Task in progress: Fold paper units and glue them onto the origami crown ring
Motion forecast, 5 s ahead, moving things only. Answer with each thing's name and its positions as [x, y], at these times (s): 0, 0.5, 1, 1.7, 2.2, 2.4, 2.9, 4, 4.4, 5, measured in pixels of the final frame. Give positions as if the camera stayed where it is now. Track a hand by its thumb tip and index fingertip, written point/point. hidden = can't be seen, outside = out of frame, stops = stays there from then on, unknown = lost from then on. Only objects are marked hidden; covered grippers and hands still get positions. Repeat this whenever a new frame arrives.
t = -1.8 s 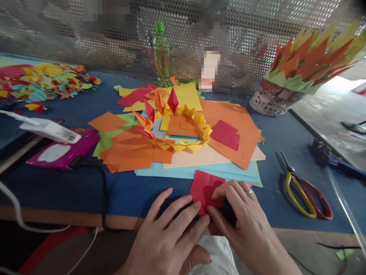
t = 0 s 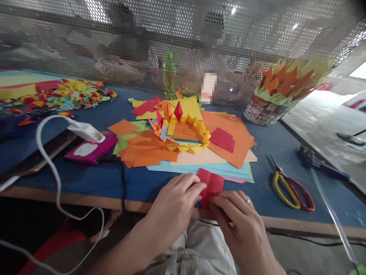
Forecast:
red folded origami paper: [209, 187] [205, 187] [205, 185] [206, 184] [207, 184] [207, 184] [203, 185] [204, 186] [195, 191] [190, 190]
left hand: [197, 193]/[208, 190] [197, 193]/[200, 203] [200, 198]/[205, 207] [204, 196]/[205, 201] [203, 197]/[203, 203] [202, 197]/[201, 200] [200, 197]/[196, 184] [193, 175]/[204, 172] [175, 191]/[193, 192] [175, 199]/[187, 198]
right hand: [216, 206]/[209, 204] [218, 221]/[209, 206] [221, 218]/[210, 206] [219, 219]/[211, 210] [215, 217]/[208, 207] [213, 216]/[207, 208] [214, 216]/[207, 208] [217, 219]/[207, 208] [216, 214]/[210, 201] [216, 212]/[214, 201]

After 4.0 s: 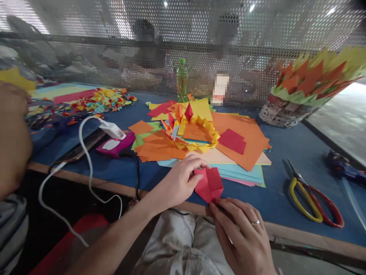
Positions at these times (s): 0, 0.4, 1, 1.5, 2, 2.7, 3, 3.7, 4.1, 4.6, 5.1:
red folded origami paper: [209, 184] [200, 188] [195, 186] [202, 189] stops
left hand: [199, 173]/[210, 170] [181, 185]/[197, 188] [180, 192]/[192, 192] [195, 204]/[200, 199] [189, 206]/[193, 204] [189, 205]/[200, 199] [190, 206]/[199, 199] [200, 210]/[201, 196] [194, 208]/[200, 198] [193, 206]/[200, 199] [191, 207]/[201, 198]
right hand: [220, 218]/[211, 206] [220, 213]/[214, 199] [220, 210]/[217, 199] [213, 205]/[207, 203] [210, 203]/[210, 206] [208, 197]/[211, 202] [208, 197]/[211, 201] [212, 198]/[213, 193] [220, 200]/[216, 193] [212, 197]/[215, 185] [221, 203]/[215, 194]

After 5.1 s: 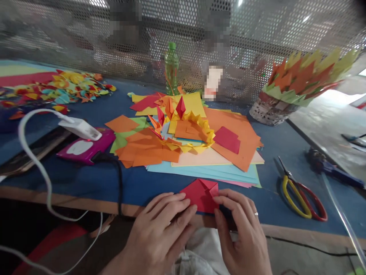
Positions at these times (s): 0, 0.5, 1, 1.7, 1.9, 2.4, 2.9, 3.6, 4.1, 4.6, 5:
red folded origami paper: [201, 196] [200, 196] [202, 200] [210, 201] [206, 193] [203, 196] [203, 192] [204, 192] [203, 192] [202, 191] [200, 193]
left hand: [190, 222]/[200, 209] [178, 183]/[194, 182] [187, 211]/[193, 212] [198, 221]/[208, 214] [198, 207]/[209, 203] [191, 207]/[208, 211] [202, 202]/[205, 208] [200, 199]/[201, 210] [197, 201]/[200, 213] [197, 199]/[198, 206] [194, 197]/[195, 190]
right hand: [221, 211]/[215, 202] [218, 217]/[209, 207] [224, 222]/[223, 213] [238, 223]/[235, 221] [233, 221]/[223, 210] [231, 220]/[215, 207] [230, 215]/[212, 203] [227, 217]/[214, 211] [228, 216]/[215, 212] [226, 221]/[211, 207] [224, 221]/[209, 209]

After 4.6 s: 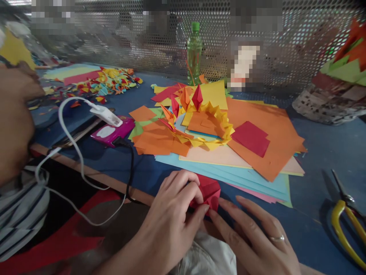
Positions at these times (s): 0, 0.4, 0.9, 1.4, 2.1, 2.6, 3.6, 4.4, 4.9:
red folded origami paper: [207, 192] [204, 194] [203, 195] [204, 195] [208, 200] [212, 197] [216, 193] stops
left hand: [200, 200]/[199, 207] [197, 196]/[198, 190] [185, 193]/[192, 183] [202, 233]/[211, 216] [197, 227]/[210, 214] [199, 201]/[206, 215] [211, 199]/[213, 205] [207, 198]/[208, 201] [205, 196]/[209, 201]
right hand: [230, 234]/[214, 214] [228, 232]/[212, 214] [229, 233]/[212, 214] [241, 223]/[220, 201] [224, 214]/[218, 222] [229, 203]/[220, 205] [222, 209]/[224, 215] [225, 209]/[223, 213] [213, 206]/[223, 210]

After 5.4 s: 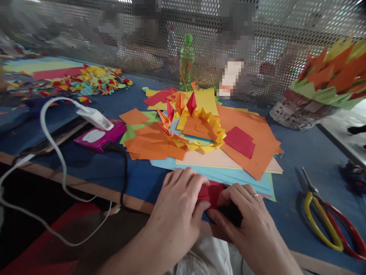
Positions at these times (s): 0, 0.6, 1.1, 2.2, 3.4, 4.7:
left hand: [201, 197]/[207, 191] [188, 194]/[202, 173] [206, 237]/[217, 216] [209, 241]/[217, 219] [216, 239]/[219, 217] [205, 262]/[213, 226]
right hand: [213, 209]/[222, 210] [214, 209]/[221, 209] [222, 207]/[223, 210] [220, 197]/[224, 202] [221, 195]/[229, 194] [227, 195]/[226, 196]

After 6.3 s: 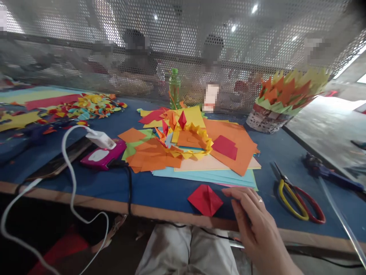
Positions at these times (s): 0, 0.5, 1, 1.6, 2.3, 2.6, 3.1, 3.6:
red folded origami paper: [205, 200] [203, 198] [204, 200] [204, 200] [205, 200] [205, 201] [206, 198] [211, 192]
right hand: [234, 203]/[223, 194] [228, 206]/[218, 201] [226, 205]/[217, 201] [219, 207]/[213, 198] [211, 221]/[210, 200] [216, 213]/[211, 198] [220, 207]/[211, 199] [225, 192]/[221, 179]

